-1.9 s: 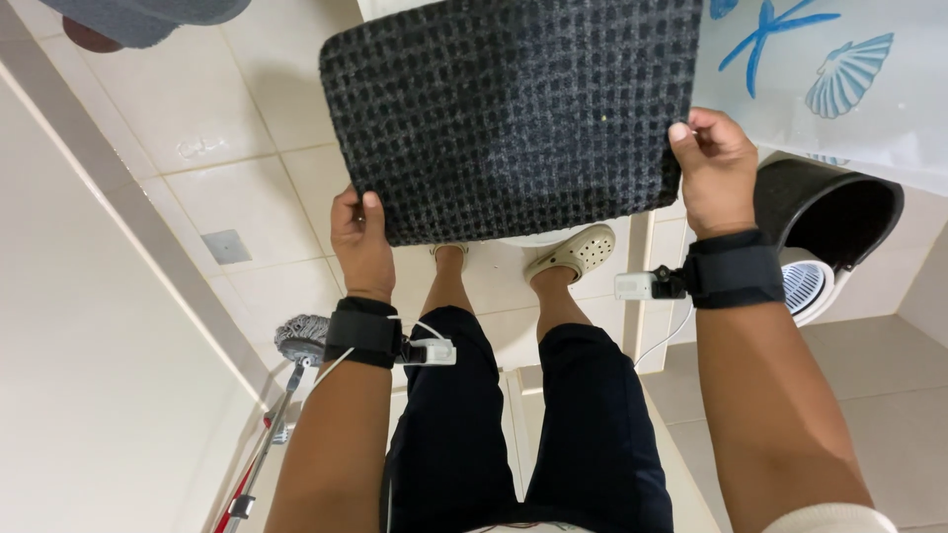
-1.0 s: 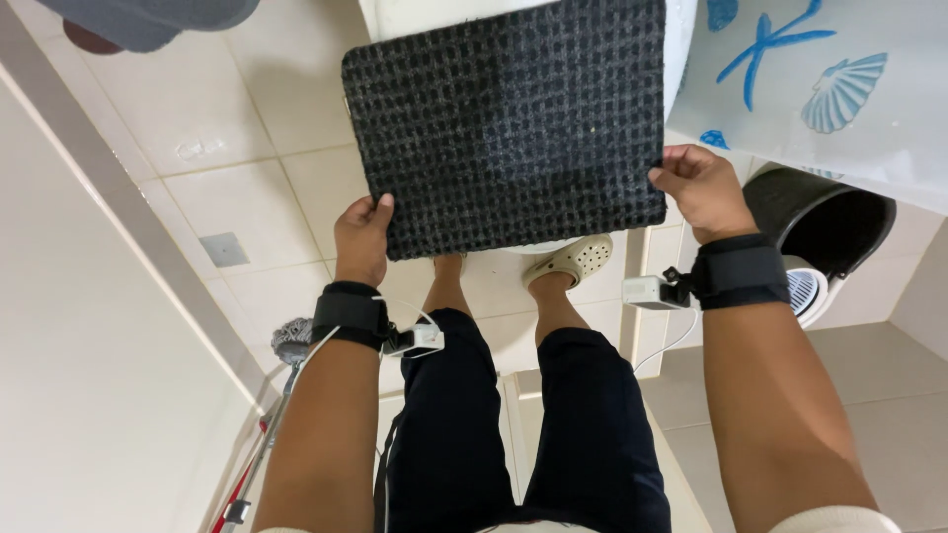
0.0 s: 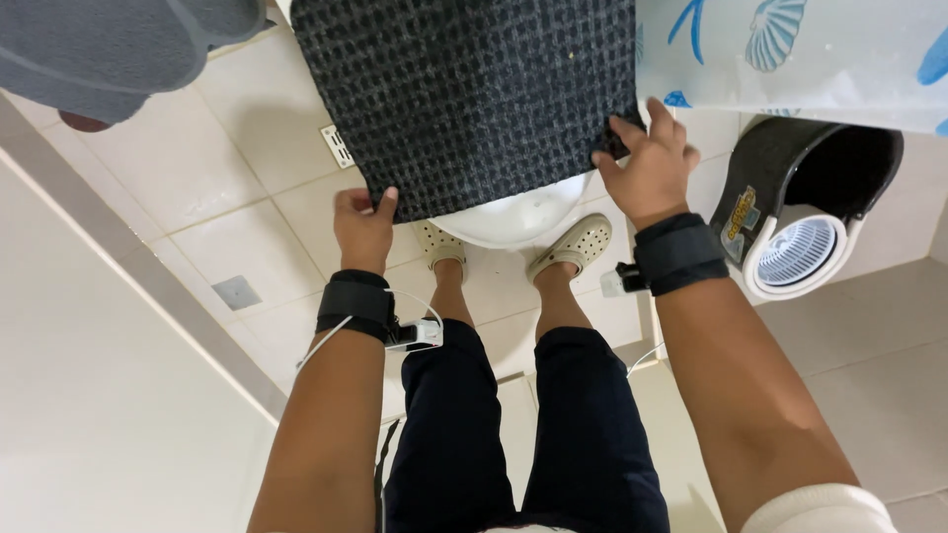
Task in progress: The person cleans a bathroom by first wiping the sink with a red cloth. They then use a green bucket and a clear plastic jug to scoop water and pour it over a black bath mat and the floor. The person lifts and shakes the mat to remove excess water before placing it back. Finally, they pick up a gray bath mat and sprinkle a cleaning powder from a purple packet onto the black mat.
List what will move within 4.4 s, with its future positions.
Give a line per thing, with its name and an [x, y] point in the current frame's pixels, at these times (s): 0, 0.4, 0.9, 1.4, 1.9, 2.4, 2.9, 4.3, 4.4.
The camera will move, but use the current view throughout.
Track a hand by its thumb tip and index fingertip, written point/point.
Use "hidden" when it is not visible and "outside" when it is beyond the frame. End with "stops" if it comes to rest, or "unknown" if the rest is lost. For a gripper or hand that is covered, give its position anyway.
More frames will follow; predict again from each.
black checkered bath mat: [474, 77] [467, 73] [466, 70] [489, 94] stops
left hand: [393, 191]/[370, 197] [435, 208]/[402, 167] [428, 204]/[406, 169] [355, 219]/[341, 206] [347, 248]/[333, 242] [395, 231]/[376, 233] [373, 230]/[373, 228] [387, 225]/[384, 187] [390, 229]/[387, 201]
right hand: [597, 160]/[612, 124] [575, 74]/[579, 65] [578, 63]/[579, 65] [414, 229]/[410, 219] [441, 239]/[432, 232] [468, 252]/[465, 241] stops

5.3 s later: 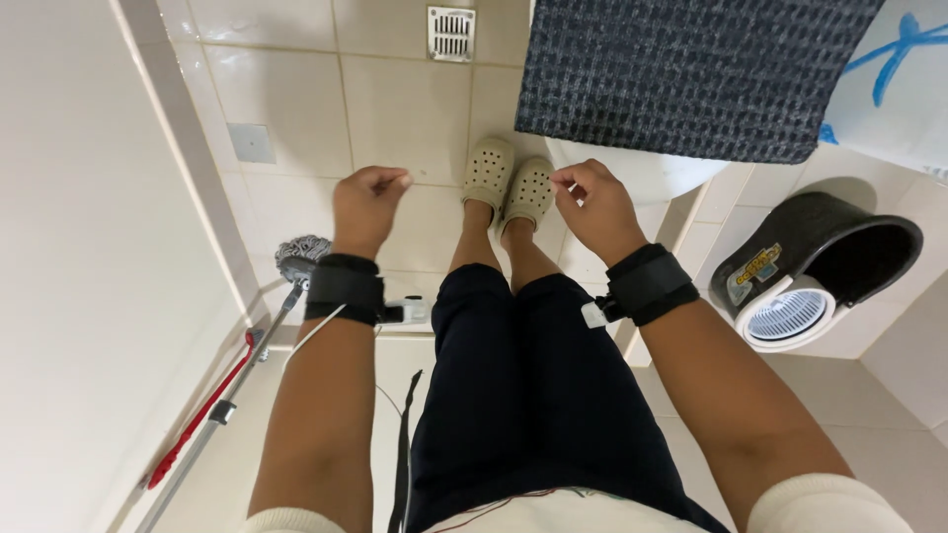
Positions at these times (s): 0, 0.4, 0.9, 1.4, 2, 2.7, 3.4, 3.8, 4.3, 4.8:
left hand: [408, 178]/[403, 175] [362, 178]/[358, 178] [334, 76]/[333, 76] outside outside [374, 44]/[375, 46] outside/[356, 1] outside outside outside
right hand: [556, 189]/[556, 179] [525, 188]/[526, 179] [477, 52]/[483, 42] outside outside outside outside outside outside outside

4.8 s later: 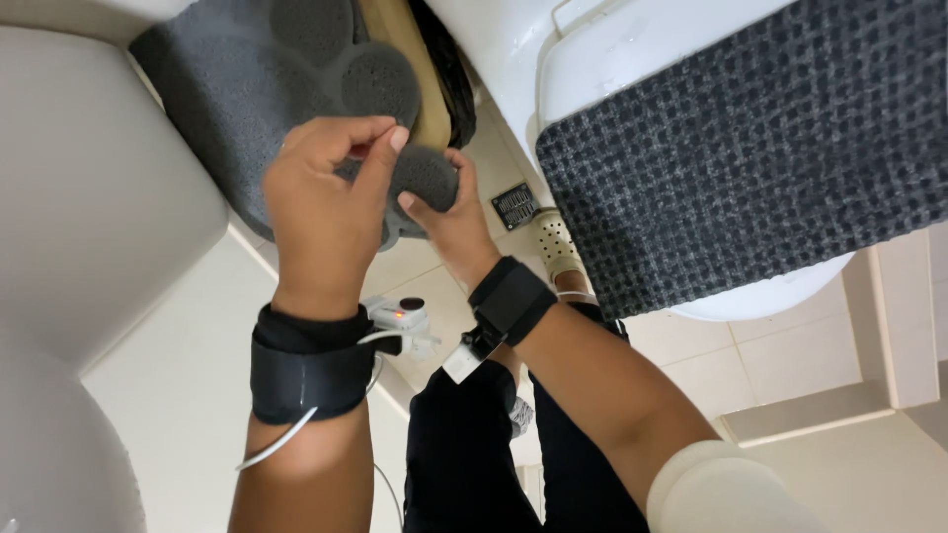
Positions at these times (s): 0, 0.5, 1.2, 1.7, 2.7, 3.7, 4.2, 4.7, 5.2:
gray paw-shaped mat: [259, 92] [276, 113] [277, 120] [268, 110] [269, 107] [277, 109] [270, 91] [260, 97] [293, 125]
tan trash bin lid: [412, 67] [401, 67] [386, 53] [382, 46] [377, 37] [377, 46] [396, 45] [402, 81] [416, 102]
left hand: [401, 137]/[389, 129] [446, 173]/[437, 168] [460, 127]/[456, 126] [443, 133]/[436, 128] [424, 177]/[394, 90] [463, 168]/[437, 100] [462, 167]/[431, 87] [449, 177]/[410, 111] [418, 237]/[404, 218]
right hand: [403, 200]/[434, 155] [387, 225]/[424, 170] [378, 236]/[408, 171] [388, 249]/[405, 174] [379, 242]/[409, 180] [385, 242]/[418, 174] [392, 234]/[416, 175] [401, 226]/[436, 168] [410, 226]/[432, 166]

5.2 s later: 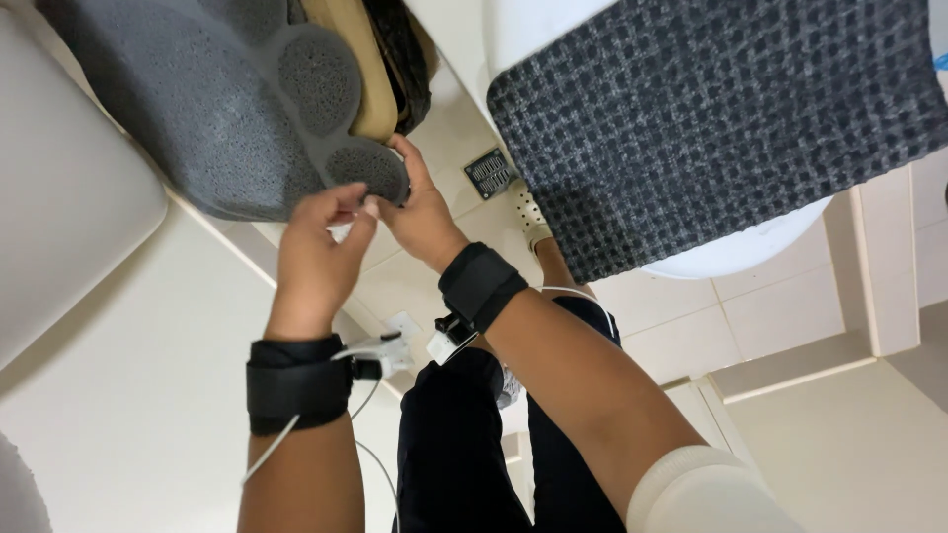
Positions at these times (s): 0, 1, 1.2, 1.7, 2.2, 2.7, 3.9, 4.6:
gray paw-shaped mat: [215, 92] [254, 137] [245, 140] [236, 152] [237, 150] [239, 154] [234, 154] [259, 150]
tan trash bin lid: [361, 62] [394, 101] [391, 104] [388, 118] [384, 122] [383, 125] [380, 128] [392, 124]
left hand: [373, 211]/[359, 192] [302, 210]/[343, 201] [265, 189]/[320, 178] [263, 202]/[286, 190] [260, 202]/[283, 191] [253, 203]/[277, 191] [247, 199]/[270, 192] [258, 205]/[308, 218]
right hand: [369, 200]/[388, 134] [384, 205]/[397, 137] [382, 215]/[389, 157] [384, 231]/[387, 187] [405, 126]/[403, 76] [419, 201]/[417, 203] [440, 198]/[424, 130] [407, 177]/[405, 170]

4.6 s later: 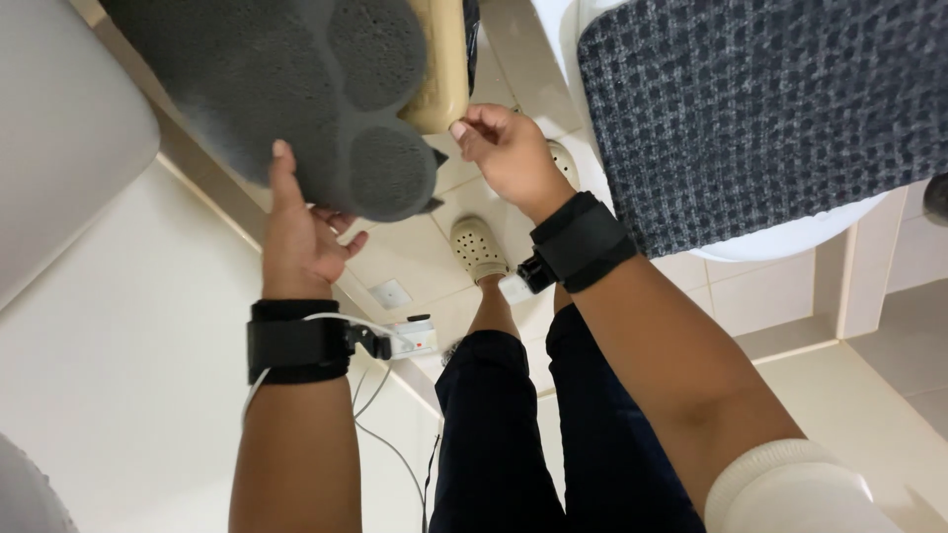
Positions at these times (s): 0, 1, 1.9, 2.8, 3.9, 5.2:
gray paw-shaped mat: [279, 81] [259, 69] [314, 41] [317, 12] stops
tan trash bin lid: [444, 67] [438, 37] outside hidden hidden hidden
left hand: [277, 151]/[323, 172] [287, 162]/[270, 165] [304, 139]/[279, 160] [277, 127]/[223, 114] [633, 379]/[615, 342] outside
right hand: [455, 131]/[449, 123] [400, 159]/[404, 141] [464, 131]/[482, 85] [466, 109]/[521, 14] [801, 444]/[817, 419] outside

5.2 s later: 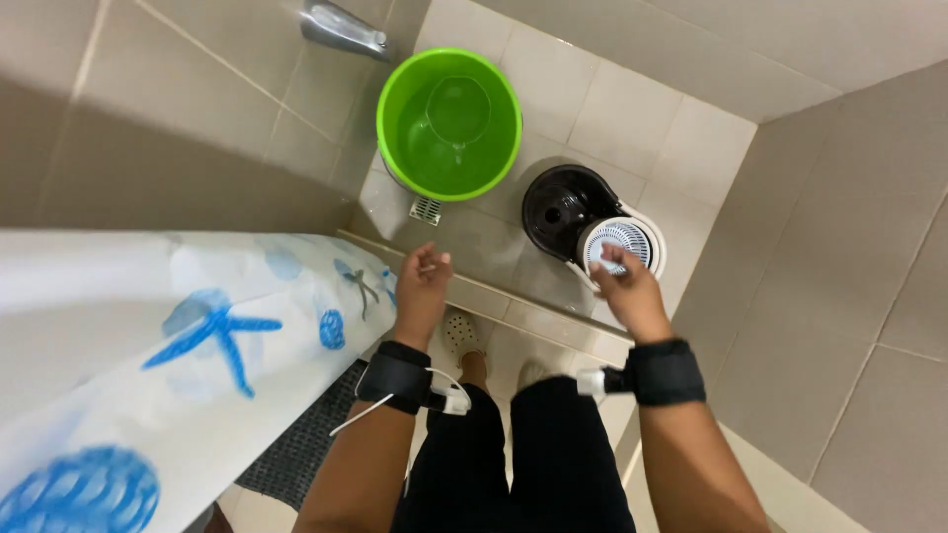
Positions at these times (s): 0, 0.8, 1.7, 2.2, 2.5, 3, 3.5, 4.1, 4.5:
clear plastic water dipper: [458, 111] [458, 111] [460, 112] [443, 159] [439, 158] [443, 204] [424, 341] [326, 431] [293, 452]
left hand: [447, 258]/[435, 246] [408, 251]/[404, 253] [427, 237]/[416, 236] [438, 257]/[428, 252] [442, 268]/[430, 266] [430, 334]/[413, 326] [411, 395]/[399, 386] [330, 453]/[349, 440] [347, 452]/[356, 434]
right hand: [594, 268]/[602, 247] [453, 166]/[452, 172] [466, 163]/[466, 134] [467, 179]/[474, 186] [475, 187]/[476, 192] [495, 228]/[497, 236] [478, 339]/[479, 332] [389, 434]/[393, 425] [346, 451]/[354, 447]

